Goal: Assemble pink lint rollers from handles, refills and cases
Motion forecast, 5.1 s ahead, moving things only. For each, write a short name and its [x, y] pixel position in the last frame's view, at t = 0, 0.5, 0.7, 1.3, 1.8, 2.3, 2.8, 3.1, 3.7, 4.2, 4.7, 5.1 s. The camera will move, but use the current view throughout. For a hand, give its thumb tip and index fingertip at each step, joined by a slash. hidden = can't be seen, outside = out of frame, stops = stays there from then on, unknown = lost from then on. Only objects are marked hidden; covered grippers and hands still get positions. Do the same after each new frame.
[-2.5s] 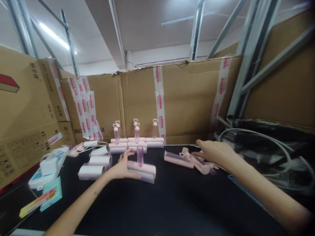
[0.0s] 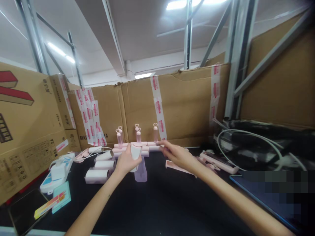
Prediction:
white lint roll: [135, 156] [137, 157] [139, 155] [166, 143] [156, 141] [137, 154] [138, 159] [130, 153] [143, 150] [133, 140] [144, 168] [145, 168]
clear purple roller case: [141, 172] [141, 172] [141, 172] [141, 172] [141, 172] [141, 172] [141, 172] [141, 172] [141, 172] [141, 172] [141, 172] [146, 177]
pink roller frame: [138, 145] [140, 151] [142, 149] [157, 155] [170, 160] [170, 160] [170, 160] [170, 160] [170, 160] hidden hidden hidden
thin metal pry tool: [157, 147] [148, 155] [150, 154] [172, 144] [182, 136] [145, 146] [145, 154] [145, 155] [156, 138] [155, 147] [159, 159] hidden
round pink end plug: hidden hidden hidden hidden hidden hidden hidden [139, 159] [141, 165] [143, 171] hidden hidden
left hand: [140, 157]/[135, 148] [138, 161]/[134, 152] [140, 158]/[136, 151] [169, 146]/[162, 140] [166, 142]/[155, 134] [138, 159]/[138, 148] [136, 164]/[140, 153] [132, 157]/[132, 147] [150, 153]/[145, 145] [135, 137]/[129, 133] [145, 155]/[140, 149] [148, 161]/[141, 155]
right hand: [163, 148]/[159, 145] [150, 159]/[144, 152] [152, 158]/[145, 146] [176, 146]/[171, 138] [181, 141]/[180, 142] [143, 151]/[141, 150] [143, 160]/[143, 157] [143, 156]/[142, 154] [154, 137]/[150, 135] [153, 143]/[149, 146] [155, 141]/[150, 145] [157, 158]/[159, 156]

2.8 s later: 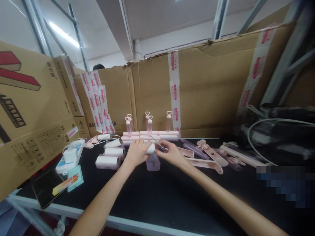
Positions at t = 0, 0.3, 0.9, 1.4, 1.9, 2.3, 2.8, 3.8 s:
white lint roll: [150, 149] [141, 142] [156, 140] [143, 128] [155, 158] [155, 158] [159, 157] [127, 151]
clear purple roller case: [153, 163] [153, 163] [153, 163] [153, 163] [153, 163] [159, 168] [160, 171] hidden
thin metal pry tool: [158, 144] [158, 145] [173, 127] [171, 136] [176, 150] hidden hidden hidden
white lint roll: [152, 143] [152, 143] [152, 143] [152, 143] [152, 143] [152, 143] [152, 143] [161, 144]
clear purple roller case: [152, 145] [152, 145] [152, 145] [152, 145] [152, 145] [152, 145] [152, 145] [160, 146]
clear purple handle tube: [150, 128] [150, 128] [150, 128] [150, 128] [150, 128] [150, 128] [150, 128] [162, 131]
pink heart handle cap: [150, 120] [150, 120] [150, 120] [150, 120] [150, 120] [150, 120] [150, 120] [165, 121]
round pink end plug: hidden [151, 149] [153, 155] [156, 161] hidden hidden hidden hidden
left hand: [148, 153]/[151, 143] [143, 146]/[142, 136] [164, 143]/[159, 134] [147, 125]/[141, 121] [157, 144]/[151, 138] [161, 151]/[153, 144] [163, 159]/[163, 146] [160, 152]/[147, 126]
right hand: [156, 150]/[155, 147] [156, 146]/[154, 143] [172, 126]/[166, 123] [169, 132]/[164, 136] [172, 130]/[165, 134] [171, 148]/[172, 146] [179, 149]/[179, 146] [162, 128]/[162, 128]

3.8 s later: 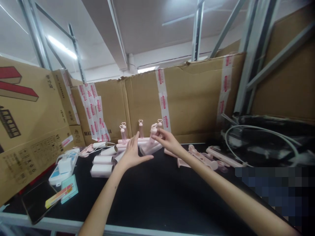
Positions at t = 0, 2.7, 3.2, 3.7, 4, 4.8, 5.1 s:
white lint roll: [152, 149] hidden hidden hidden hidden [142, 166] [143, 165]
clear purple roller case: [152, 152] [143, 172] [143, 172] [143, 172] [143, 172] [144, 167] [144, 167]
pink roller frame: [150, 145] [138, 164] [138, 164] [138, 164] [138, 164] [145, 159] [145, 157]

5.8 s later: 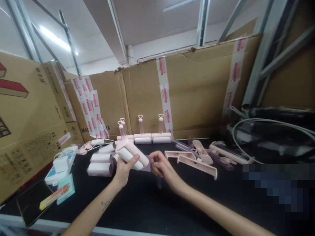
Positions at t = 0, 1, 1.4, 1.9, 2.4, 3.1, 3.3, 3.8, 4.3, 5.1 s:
thin metal pry tool: [159, 180] [149, 155] [163, 147] [178, 138] [183, 143] [156, 151] [156, 151] [143, 158] [153, 130] [156, 138]
white lint roll: [129, 158] [134, 155] [145, 159] [169, 140] [169, 137] [143, 151] [143, 151] [133, 159] [138, 145] [142, 148]
pink roller frame: [135, 151] [139, 148] [149, 150] [173, 135] [177, 147] stops
left hand: [137, 154]/[134, 150] [138, 159]/[135, 151] [149, 163]/[144, 157] [173, 145]/[164, 139] [181, 143]/[167, 136] [148, 155]/[142, 144] [147, 155]/[142, 144] [135, 165]/[133, 161] [145, 149]/[140, 141] [147, 153]/[142, 143]
right hand: [150, 161]/[148, 159] [156, 159]/[152, 158] [162, 160]/[150, 145] [179, 139]/[173, 132] [184, 144]/[185, 141] [159, 154]/[152, 150] [160, 154]/[152, 150] [150, 162]/[145, 160] [160, 121]/[160, 123] [160, 142]/[157, 143]

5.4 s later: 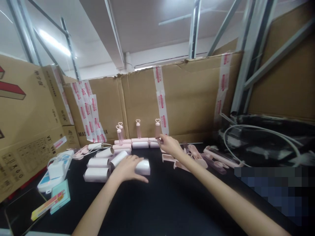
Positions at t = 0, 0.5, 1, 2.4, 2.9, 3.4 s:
thin metal pry tool: [156, 137] [160, 129] hidden hidden hidden hidden
white lint roll: [141, 165] [152, 154] [149, 150] stops
clear purple roller case: [143, 171] [153, 159] hidden [149, 154] stops
white lint roll: [155, 144] [155, 144] [142, 189] [117, 180] [132, 175] [147, 171]
clear purple roller case: hidden hidden [144, 194] [118, 179] [131, 176] [145, 173]
pink roller frame: [155, 140] [155, 140] [146, 182] [124, 177] [123, 185] [147, 163]
clear purple handle tube: [158, 131] [160, 128] [155, 154] [152, 190] [140, 179] [146, 154]
pink heart handle cap: [157, 122] [157, 122] [158, 143] [166, 185] hidden hidden
left hand: [148, 183]/[144, 159] [157, 160]/[153, 150] [157, 166]/[157, 157] [148, 197]/[142, 191] [137, 174]/[133, 181] [149, 177]/[138, 152]
right hand: [160, 142]/[157, 139] [157, 129]/[161, 130] [155, 158]/[152, 160] [175, 205]/[177, 203] unknown

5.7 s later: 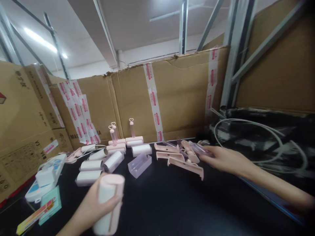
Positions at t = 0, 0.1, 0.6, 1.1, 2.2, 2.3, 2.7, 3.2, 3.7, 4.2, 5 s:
thin metal pry tool: hidden hidden [145, 157] hidden [191, 128] [193, 125] [173, 140] [146, 161] [163, 131] [140, 162] [173, 171]
white lint roll: [104, 205] [130, 186] [130, 167] [149, 151] [178, 132] [184, 134] [160, 137] [134, 159] [140, 148] [136, 147] [130, 146]
pink roller frame: [117, 200] [140, 184] [136, 167] [153, 146] hidden hidden hidden [162, 149] stops
clear purple handle tube: [199, 149] [188, 145] hidden hidden hidden hidden hidden hidden hidden hidden hidden
left hand: [121, 193]/[115, 179] [141, 178]/[135, 168] [137, 159]/[132, 154] [153, 154]/[150, 148] [189, 134]/[180, 129] [193, 136]/[183, 131] [166, 139]/[159, 132] [138, 160]/[134, 154] [145, 151]/[140, 142] unknown
right hand: [199, 157]/[202, 157] [189, 148]/[193, 146] [156, 164]/[148, 158] unknown

